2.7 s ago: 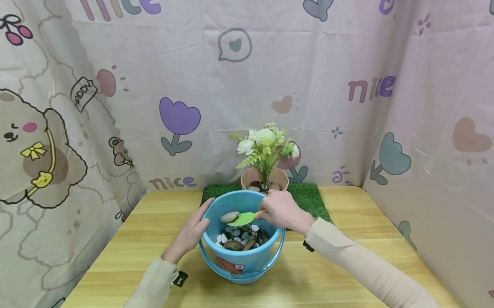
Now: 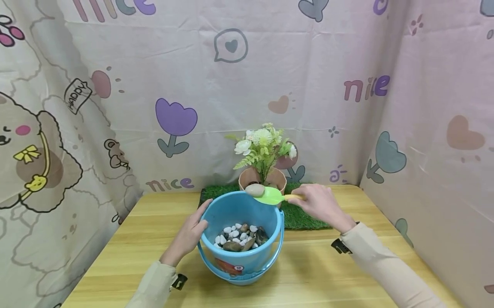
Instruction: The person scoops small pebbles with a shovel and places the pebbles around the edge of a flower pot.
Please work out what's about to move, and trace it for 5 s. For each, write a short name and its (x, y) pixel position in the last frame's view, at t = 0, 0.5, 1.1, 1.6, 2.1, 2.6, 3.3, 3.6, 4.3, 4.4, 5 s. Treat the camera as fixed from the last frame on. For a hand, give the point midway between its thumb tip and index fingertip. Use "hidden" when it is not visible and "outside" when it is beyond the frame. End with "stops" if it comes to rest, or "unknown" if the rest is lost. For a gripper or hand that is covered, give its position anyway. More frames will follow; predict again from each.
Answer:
green shovel with wooden handle: (277, 198) (290, 189) (294, 185) (295, 181) (296, 178) (295, 173) (290, 180) (285, 184) (270, 192) (267, 193) (255, 217)
light grey oval pebble: (255, 190) (270, 181) (274, 179) (276, 178) (279, 177) hidden hidden hidden hidden hidden hidden
right hand: (286, 202) (298, 194) (300, 191) (300, 186) (302, 182) (302, 179) (299, 186) (294, 189) (278, 198) (275, 200) (266, 220)

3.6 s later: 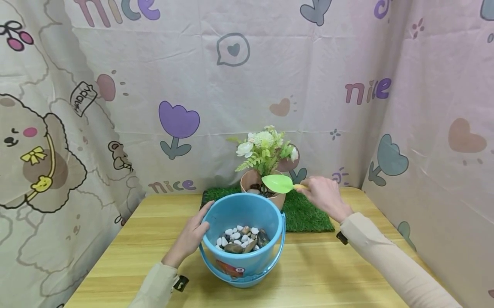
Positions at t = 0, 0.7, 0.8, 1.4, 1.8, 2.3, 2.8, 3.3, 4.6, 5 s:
green shovel with wooden handle: (286, 186) (271, 193) (269, 195) (256, 218) (260, 226) (262, 233) (259, 232) (264, 229) (261, 242) (259, 231)
right hand: (296, 191) (279, 200) (276, 201) (267, 221) (269, 227) (268, 228) (259, 223) (269, 221) (265, 232) (265, 223)

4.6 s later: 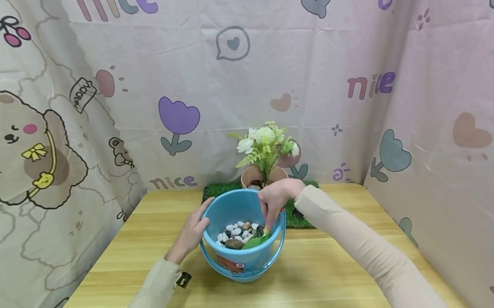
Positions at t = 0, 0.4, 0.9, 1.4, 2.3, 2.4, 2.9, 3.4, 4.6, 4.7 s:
green shovel with wooden handle: (261, 239) (259, 228) (252, 230) (249, 232) (260, 229) (261, 230) (249, 233) (244, 234) (252, 215) (252, 214)
brown oval pebble: (233, 244) (233, 244) (233, 244) (233, 244) (233, 244) (233, 244) hidden hidden (236, 214) (235, 213)
right hand: (265, 229) (265, 219) (258, 221) (253, 226) (263, 221) (264, 221) (253, 226) (248, 227) (258, 216) (257, 215)

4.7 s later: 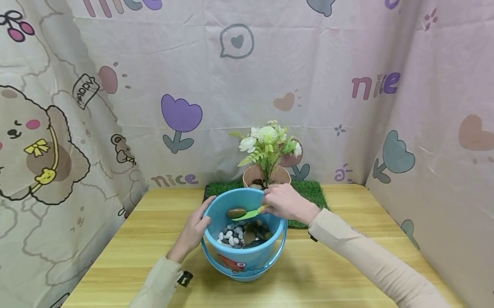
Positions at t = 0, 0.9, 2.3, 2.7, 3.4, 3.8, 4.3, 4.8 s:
green shovel with wooden handle: (253, 214) (250, 210) (251, 207) (257, 201) (271, 184) (274, 184) stops
brown oval pebble: (237, 212) (230, 210) (229, 204) (236, 198) (253, 180) (261, 180) (261, 182) hidden
right hand: (259, 214) (257, 211) (259, 208) (267, 202) (281, 187) stops

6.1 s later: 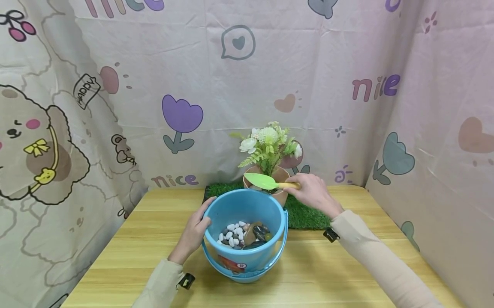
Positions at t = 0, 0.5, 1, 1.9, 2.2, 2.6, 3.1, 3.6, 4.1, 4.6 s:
green shovel with wooden handle: (270, 183) (261, 194) (259, 209) (260, 224) (261, 227) (264, 230) (264, 222) (258, 212) (257, 211) (261, 205)
dark grey flat pebble: (260, 232) (260, 232) (260, 232) hidden hidden (259, 223) (256, 215) (239, 209) (237, 208) (243, 226)
small yellow-brown pebble: (267, 237) (267, 237) (267, 237) hidden hidden hidden hidden (252, 207) (249, 206) (264, 235)
right hand: (280, 188) (271, 199) (267, 212) (263, 217) (265, 221) (262, 222) (263, 218) (266, 217) (264, 214) (267, 206)

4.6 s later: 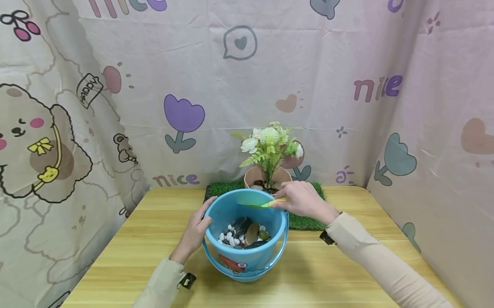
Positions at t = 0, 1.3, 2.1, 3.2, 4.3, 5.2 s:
green shovel with wooden handle: (262, 205) (254, 214) (252, 210) (251, 207) (258, 200) (278, 187)
dark grey flat pebble: (244, 226) (237, 215) (232, 209) (230, 204) (244, 196) (267, 182)
right hand: (268, 206) (260, 215) (260, 212) (260, 210) (269, 202) (282, 189)

